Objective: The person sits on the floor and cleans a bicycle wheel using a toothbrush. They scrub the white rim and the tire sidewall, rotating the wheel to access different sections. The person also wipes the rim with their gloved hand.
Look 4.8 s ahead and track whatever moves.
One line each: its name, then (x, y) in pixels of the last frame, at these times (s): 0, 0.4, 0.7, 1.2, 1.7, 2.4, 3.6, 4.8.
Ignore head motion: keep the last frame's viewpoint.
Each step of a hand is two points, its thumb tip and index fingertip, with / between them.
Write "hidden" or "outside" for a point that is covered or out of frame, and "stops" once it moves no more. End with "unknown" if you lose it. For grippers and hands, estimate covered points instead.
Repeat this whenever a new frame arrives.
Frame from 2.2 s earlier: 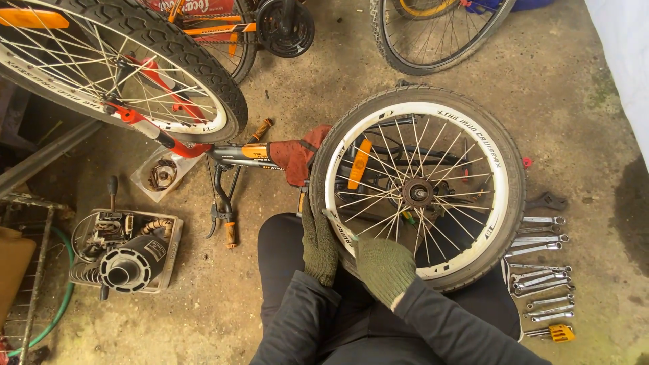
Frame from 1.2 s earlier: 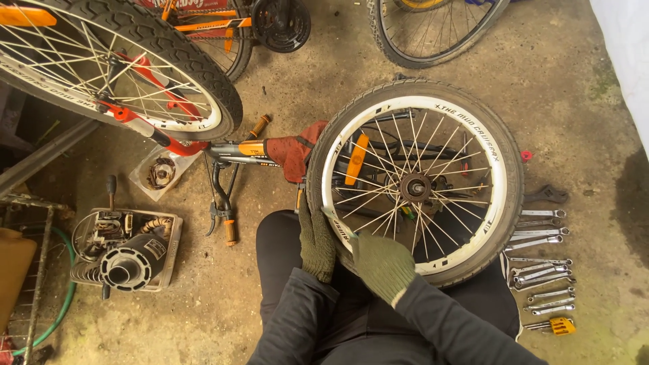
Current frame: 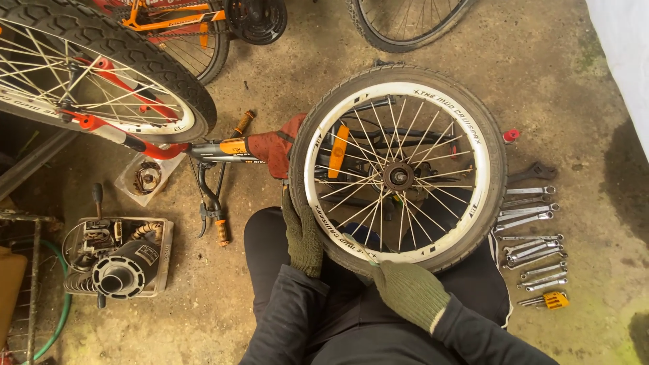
green and white toothbrush: (364, 252) (374, 260) (437, 268) (429, 268) (468, 249) (474, 229) (476, 149) (388, 106)
left hand: (305, 209)/(287, 192) (312, 209)/(285, 191) (321, 213)/(284, 193) stops
right hand: (378, 274)/(385, 269) (384, 277)/(398, 283) (450, 285)/(467, 301) (442, 285)/(456, 299) (480, 268)/(488, 282) (479, 252)/(490, 269) (476, 171)/(485, 174) (386, 127)/(396, 125)

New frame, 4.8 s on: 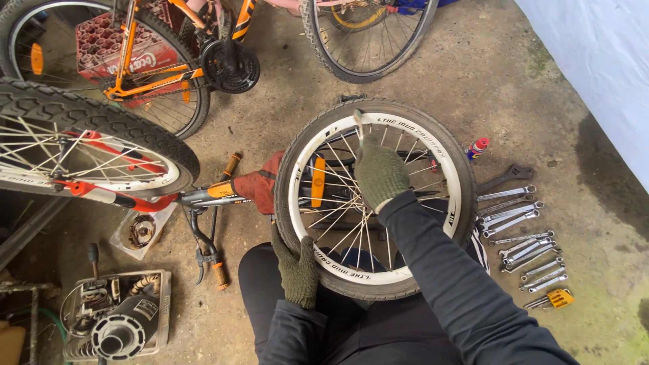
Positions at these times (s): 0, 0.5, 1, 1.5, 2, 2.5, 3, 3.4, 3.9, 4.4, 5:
green and white toothbrush: (361, 131) (311, 166) (309, 194) (311, 225) (322, 255) (318, 249) (317, 245) (342, 268) (334, 261) (315, 236) (331, 260)
left hand: (308, 242)/(273, 226) (287, 235)/(273, 226) (301, 235)/(279, 224) (296, 234)/(288, 220) (294, 239)/(281, 224) (292, 240)/(278, 224) (292, 239)/(268, 225) (291, 236)/(278, 222) (305, 245)/(290, 224) (292, 238)/(280, 222) (290, 241)/(278, 224)
right hand: (362, 150)/(371, 146) (317, 191)/(326, 176) (320, 212)/(334, 205) (324, 238)/(337, 235) (334, 272)/(347, 263) (330, 264)/(348, 260) (323, 262)/(342, 251) (354, 279)/(371, 279) (346, 269)/(364, 275) (328, 246)/(347, 251) (344, 268)/(365, 275)

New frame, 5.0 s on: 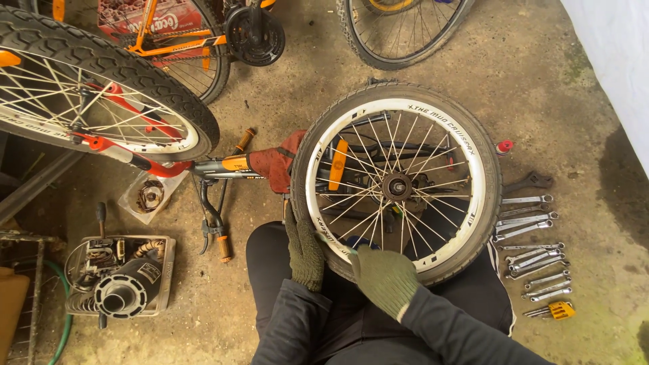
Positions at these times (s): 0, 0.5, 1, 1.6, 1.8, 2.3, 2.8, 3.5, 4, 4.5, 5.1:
green and white toothbrush: (341, 247) (357, 263) (330, 221) (327, 220) (325, 213) (325, 225) (328, 166) (356, 131) (408, 113) (479, 171) (477, 173)
right hand: (353, 257)/(373, 265) (373, 276)/(388, 276) (343, 232)/(360, 238) (342, 231)/(363, 236) (336, 228)/(355, 232) (342, 238)/(364, 244) (337, 177)/(358, 193) (363, 135)/(392, 158) (432, 142)/(437, 142) (484, 190)/(495, 212) (483, 191)/(493, 215)

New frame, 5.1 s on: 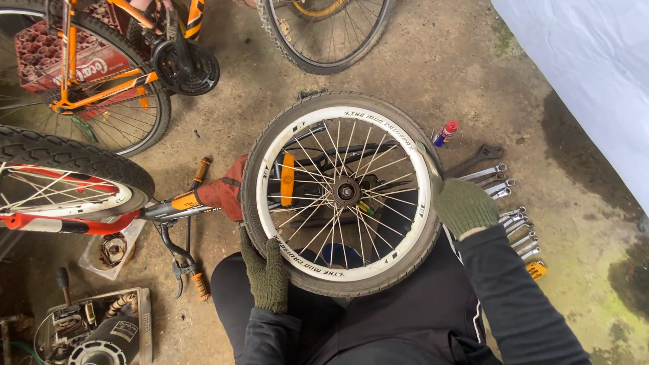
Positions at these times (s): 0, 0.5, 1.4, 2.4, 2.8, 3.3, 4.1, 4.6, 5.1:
green and white toothbrush: (430, 163) (423, 155) (425, 158) (446, 230) (440, 189) (431, 230) (365, 214) (362, 204) (358, 199)
right hand: (438, 180)/(453, 200) (430, 169)/(445, 191) (433, 174)/(449, 204) (450, 246)/(470, 249) (441, 209)/(457, 226) (438, 247)/(459, 250) (373, 242)/(383, 240) (369, 231)/(378, 230) (365, 227)/(375, 217)

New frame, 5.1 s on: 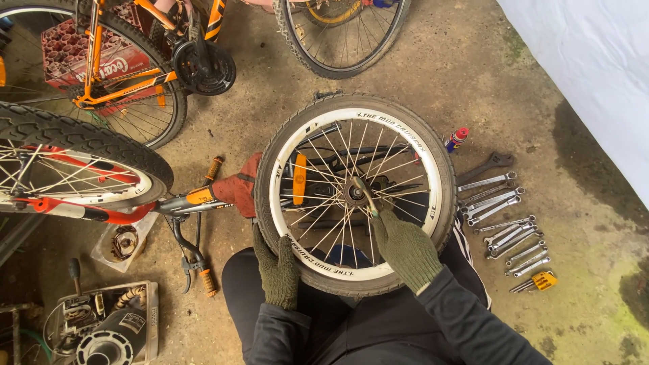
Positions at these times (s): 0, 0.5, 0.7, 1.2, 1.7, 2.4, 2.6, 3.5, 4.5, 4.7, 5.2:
green and white toothbrush: (369, 200) (367, 194) (384, 197) (380, 188) (378, 189) (350, 270) (350, 270) (346, 274) (336, 271) (349, 278) (440, 249)
right hand: (376, 227)/(385, 218) (378, 212)/(387, 212) (402, 208)/(410, 205) (402, 198)/(407, 196) (393, 198)/(405, 200) (359, 281)/(379, 285) (363, 285)/(380, 294) (354, 293)/(374, 302) (354, 298)/(349, 283) (358, 294)/(366, 292) (452, 270)/(470, 295)

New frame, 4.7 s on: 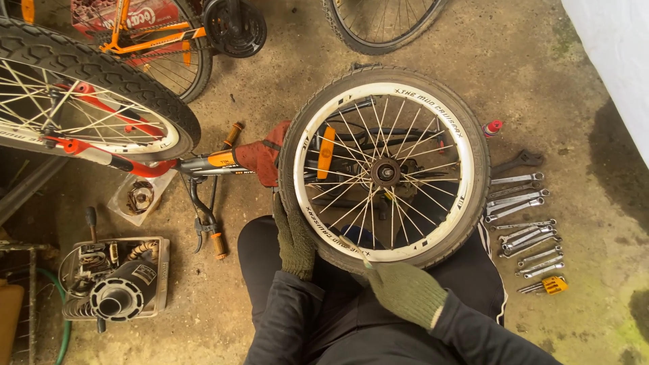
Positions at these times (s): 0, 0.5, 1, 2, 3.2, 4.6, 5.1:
green and white toothbrush: (361, 258) (458, 239) (464, 231) (373, 254) (337, 228) (311, 175) (312, 178)
left hand: (293, 212)/(281, 194) (291, 210)/(277, 195) (288, 210)/(275, 194) (295, 207)/(281, 196) (300, 208)/(280, 192) (309, 215)/(279, 197) (304, 212)/(289, 201)
right hand: (369, 274)/(377, 273) (468, 261)/(483, 288) (472, 253)/(492, 265) (378, 268)/(392, 268) (359, 252)/(347, 220) (327, 198)/(323, 181) (336, 202)/(325, 169)

